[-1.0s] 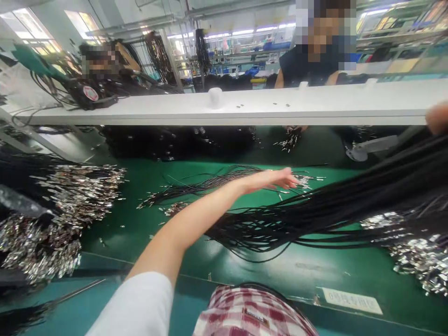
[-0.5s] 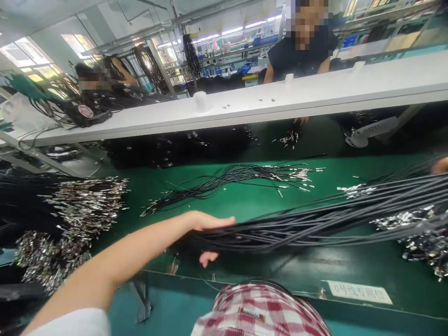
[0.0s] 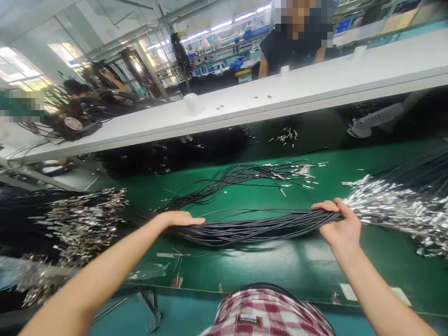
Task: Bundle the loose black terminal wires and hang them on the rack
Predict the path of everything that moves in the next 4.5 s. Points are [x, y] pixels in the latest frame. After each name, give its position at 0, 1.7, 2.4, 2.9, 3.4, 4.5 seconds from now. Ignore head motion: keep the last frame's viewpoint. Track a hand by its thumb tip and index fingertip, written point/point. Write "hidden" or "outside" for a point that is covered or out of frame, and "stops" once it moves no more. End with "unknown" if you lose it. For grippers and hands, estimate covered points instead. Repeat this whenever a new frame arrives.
thick bundle of black terminal wires: [259, 229] [239, 235] [239, 235] [236, 238] [233, 249] [235, 264]
roll of clear wrapping film: [191, 103] [231, 149] [279, 268] [238, 256] [246, 267] hidden
left hand: [204, 220]/[193, 229] [232, 145]/[224, 132] [272, 244]/[268, 249] [236, 230]/[238, 234] [241, 242]/[235, 244] [245, 254]/[238, 258]

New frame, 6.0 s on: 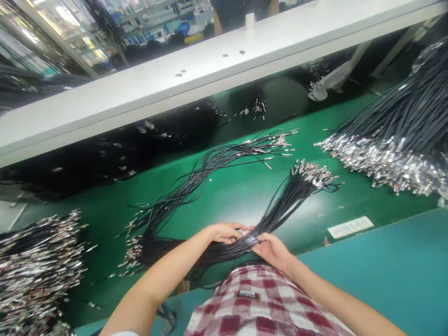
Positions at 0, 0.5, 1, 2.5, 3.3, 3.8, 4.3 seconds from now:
thick bundle of black terminal wires: [246, 243] [250, 244] [249, 242] [249, 237] [258, 241] [253, 230] [249, 218]
roll of clear wrapping film: hidden [241, 230] [244, 222] [241, 221] [274, 257] [269, 251] hidden
left hand: [246, 242]/[249, 232] [247, 240]/[244, 232] [250, 235]/[245, 223] [248, 229]/[241, 215] [262, 227]/[257, 236] [268, 240]/[261, 237] [259, 229]/[253, 229]
right hand: [257, 240]/[252, 229] [259, 231]/[256, 229] [254, 229]/[252, 233] [261, 231]/[255, 228] [262, 247]/[264, 246] [256, 239]/[256, 242] unknown

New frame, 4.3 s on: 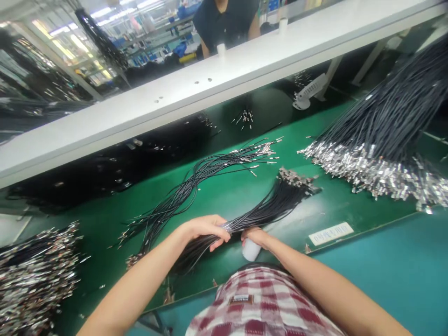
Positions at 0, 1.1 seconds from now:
thick bundle of black terminal wires: [227, 229] [154, 278]
left hand: [231, 240]/[227, 240] [198, 204]/[198, 191]

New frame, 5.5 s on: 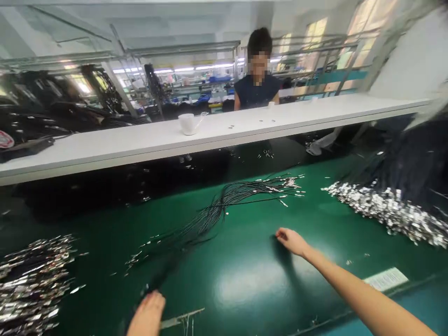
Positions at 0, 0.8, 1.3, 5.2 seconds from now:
thin bunch of black terminal wires: [218, 205] [235, 195] [251, 234] hidden
left hand: [157, 317]/[170, 306] [247, 205]/[233, 191] [242, 249]/[232, 218] unknown
right hand: [280, 238]/[276, 237] [292, 230]/[289, 233] [301, 236]/[285, 208] unknown

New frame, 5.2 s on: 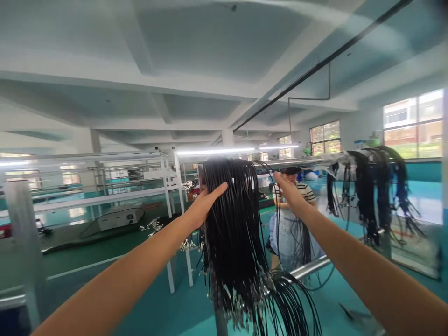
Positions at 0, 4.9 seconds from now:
large bunch of black terminal wires: [231, 177] [255, 155]
right hand: [271, 171]/[264, 181] [254, 240]/[273, 224]

